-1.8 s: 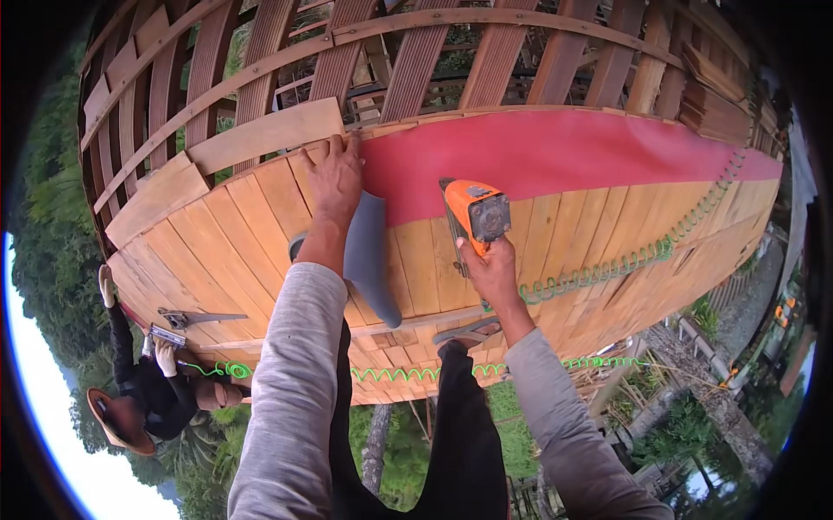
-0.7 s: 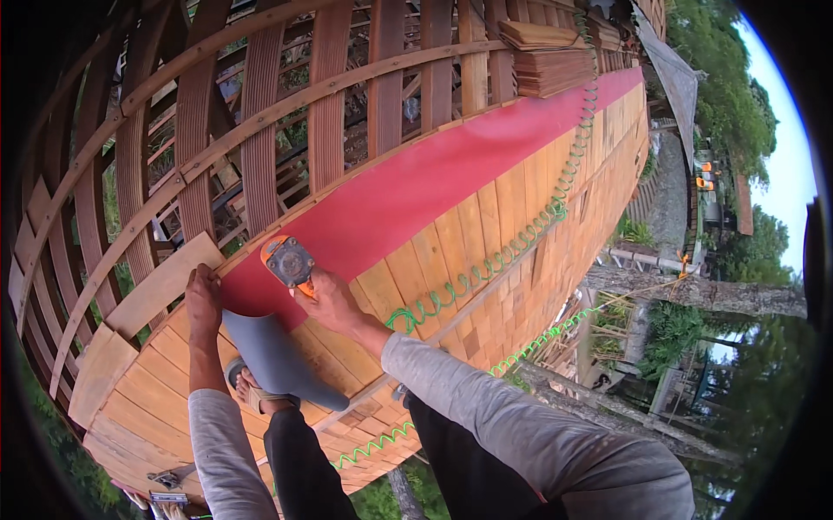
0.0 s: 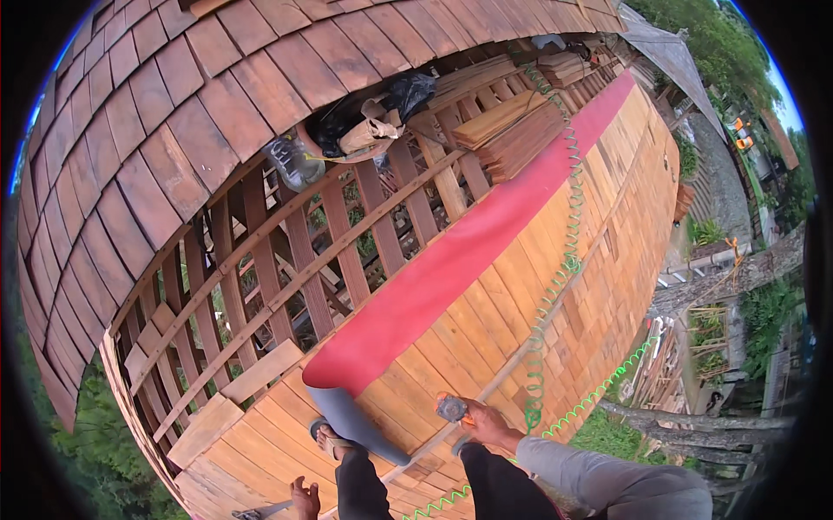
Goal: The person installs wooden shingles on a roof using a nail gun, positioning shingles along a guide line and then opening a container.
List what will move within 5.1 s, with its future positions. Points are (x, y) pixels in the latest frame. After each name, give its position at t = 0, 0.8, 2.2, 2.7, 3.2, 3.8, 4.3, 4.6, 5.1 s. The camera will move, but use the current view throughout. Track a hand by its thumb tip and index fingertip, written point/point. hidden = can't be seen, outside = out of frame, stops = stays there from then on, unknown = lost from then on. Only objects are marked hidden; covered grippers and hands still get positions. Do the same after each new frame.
orange nail gun: (454, 409) (558, 438) (671, 320) (773, 197) (704, 293) (697, 271) (718, 275) (710, 268) (703, 283)
green coiled air hose: (570, 266) (570, 266) (570, 266) (574, 219) (549, 128) (573, 172) (686, 111) stops
left hand: (314, 482)/(304, 476) (316, 464)/(312, 456) (467, 193)/(455, 202) (677, 160)/(698, 202) (558, 34)/(584, 55) (558, 114)/(558, 142) (725, 71)/(732, 79) unknown
right hand: (461, 423)/(459, 399) (568, 459)/(573, 439) (666, 328)/(673, 322) (780, 201)/(775, 202) (706, 287)/(703, 283) (698, 266)/(698, 264) (725, 275)/(723, 271) (718, 266)/(715, 262) (709, 278)/(705, 276)

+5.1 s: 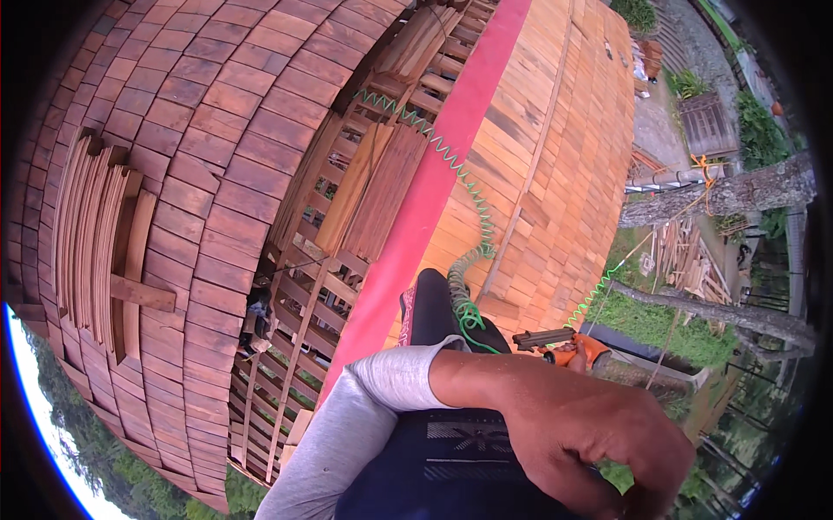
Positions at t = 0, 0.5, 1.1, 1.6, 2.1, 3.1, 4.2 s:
orange nail gun: (568, 347) (575, 287) (484, 240) (493, 239) (472, 221) (466, 216) (465, 220)
black cable: hidden hidden (375, 157) (375, 157) (372, 154) (332, 175) (343, 175)
left hand: (606, 519)/(627, 507) (432, 347)/(414, 353) (366, 213)/(360, 211) (376, 194)/(359, 187) (371, 179)/(366, 172) (304, 216)/(303, 220) (277, 173)/(258, 167)
right hand: (580, 337)/(573, 337) (574, 279)/(577, 281) (473, 252)/(479, 249) (483, 244)/(486, 244) (466, 229)/(470, 229) (459, 225)/(463, 225) (459, 230)/(462, 231)

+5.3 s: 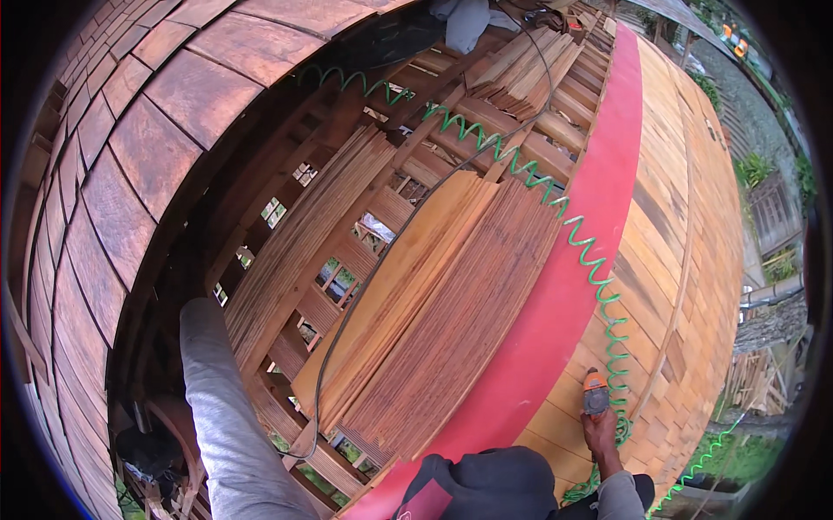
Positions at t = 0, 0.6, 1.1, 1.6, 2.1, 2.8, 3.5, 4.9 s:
orange nail gun: (595, 394) (597, 401) (589, 400) (593, 405) (599, 401) (598, 398) (602, 410) (593, 405)
bundle of light tan shingles: (391, 292) (391, 292) (391, 292) (399, 282) (381, 266) (343, 258) (262, 198) (263, 282)
thin bundle of brown shingles: hidden hidden hidden hidden (430, 314) (430, 314) (430, 314) (458, 301)
left hand: (195, 235)/(187, 226) (227, 272)/(211, 262) (371, 391)/(347, 364) (371, 357)/(346, 326) (351, 320)/(332, 287) (331, 286)/(323, 274) (249, 242)/(221, 215) (417, 344)/(376, 321)
right hand: (583, 412)/(589, 409) (584, 422)/(592, 413) (580, 420)/(591, 401) (583, 420)/(596, 401) (589, 420)/(601, 401) (590, 419)/(606, 396) (593, 429)/(612, 402) (587, 427)/(606, 401)

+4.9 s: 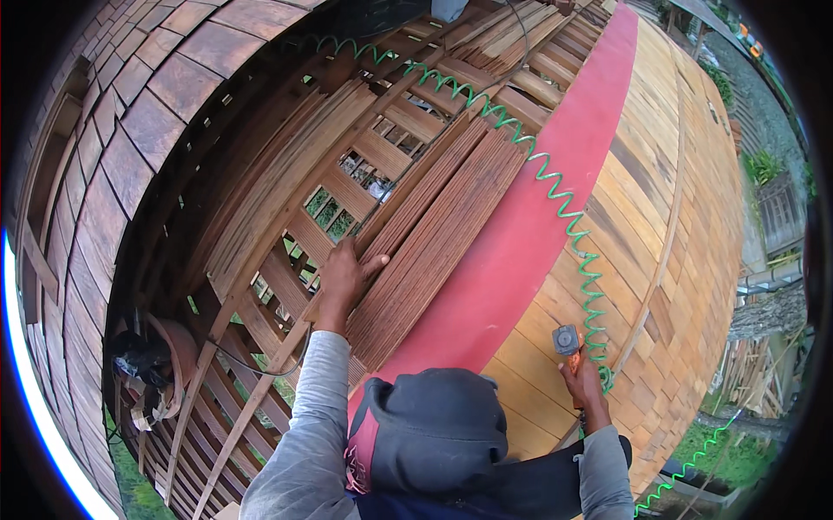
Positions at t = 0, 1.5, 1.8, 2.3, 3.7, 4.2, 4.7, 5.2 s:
black cable: (384, 198) (352, 174) (344, 122) (310, 144) (299, 141) (355, 127) (396, 67) (403, 88)
thin bundle of brown shingles: (410, 201) (268, 168) stops
left hand: (385, 258)/(351, 240) (280, 215)/(280, 217) (235, 163)/(225, 155) (199, 224)/(193, 225) (187, 152)/(179, 146) (250, 127)/(247, 122) (309, 48)/(313, 36) (297, 85)/(300, 92)

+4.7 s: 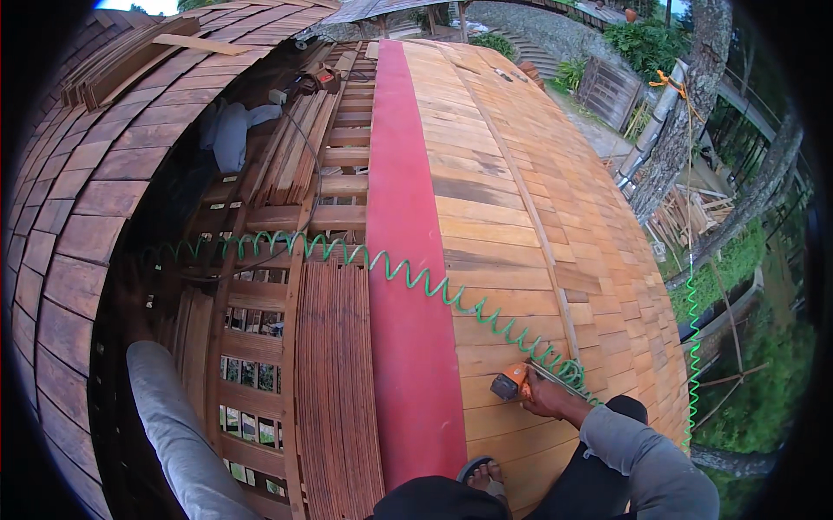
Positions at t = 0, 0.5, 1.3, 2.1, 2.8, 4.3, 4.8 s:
black cable: (208, 274) (229, 277) stops
bundle of reddish-brown shingles: (314, 377) (314, 377) (304, 375) (241, 408) (280, 425) (293, 424) (293, 424)
bundle of brown shingles with tan face: hidden hidden (333, 402) (333, 402) (333, 402) (299, 449) (348, 504)
left hand: (135, 276)/(133, 263) (146, 320)/(152, 325) (314, 435)/(281, 422) (254, 473)/(223, 463) (321, 456)/(272, 446) outside/(280, 511) outside
right hand: (522, 404)/(534, 364) (523, 403)/(534, 363) (534, 400)/(537, 359) (539, 398)/(541, 358) (537, 400)/(542, 361) (535, 398)/(540, 359) (531, 391)/(536, 351)

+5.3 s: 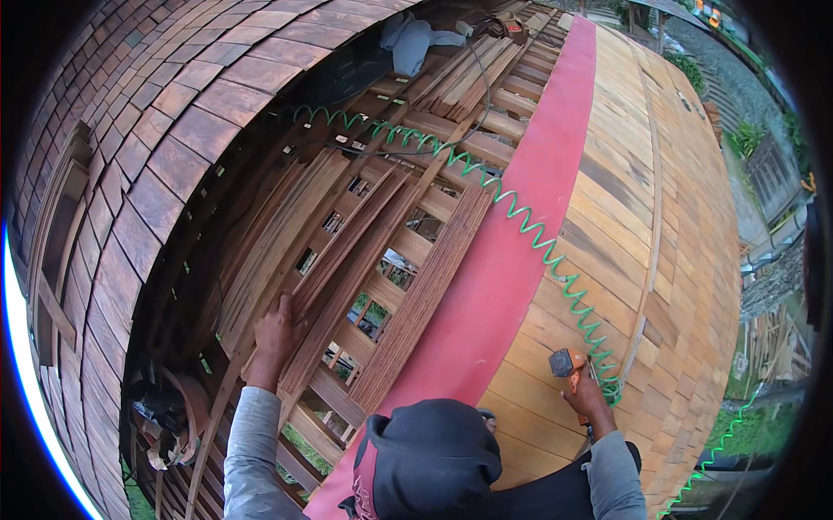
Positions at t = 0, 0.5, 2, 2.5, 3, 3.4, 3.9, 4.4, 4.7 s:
orange nail gun: (566, 365) (566, 362) (568, 363) (567, 376) (567, 380) (567, 377) (569, 374) (574, 376) (563, 383)
bundle of brown shingles with tan face: (336, 253) (333, 256) (336, 243) (342, 248) (327, 274) stops
thick bundle of brown shingles: (420, 296) (420, 296) (420, 296) (420, 296) (443, 269) (429, 270) (384, 326) (292, 231) (306, 254)
left hand: (299, 323)/(280, 295) (352, 324)/(310, 277) (323, 301)/(316, 260) (341, 309)/(327, 266) (434, 341)/(401, 290) (411, 327)/(385, 298) (373, 360)/(364, 337) (287, 285)/(258, 251) (312, 286)/(281, 259)
right hand: (563, 393)/(590, 359) (563, 391)/(592, 356) (563, 392)/(585, 358) (563, 404)/(587, 372) (565, 406)/(587, 373) (561, 406)/(582, 375) (566, 403)/(588, 370) (568, 405)/(585, 374) (560, 410)/(579, 378)

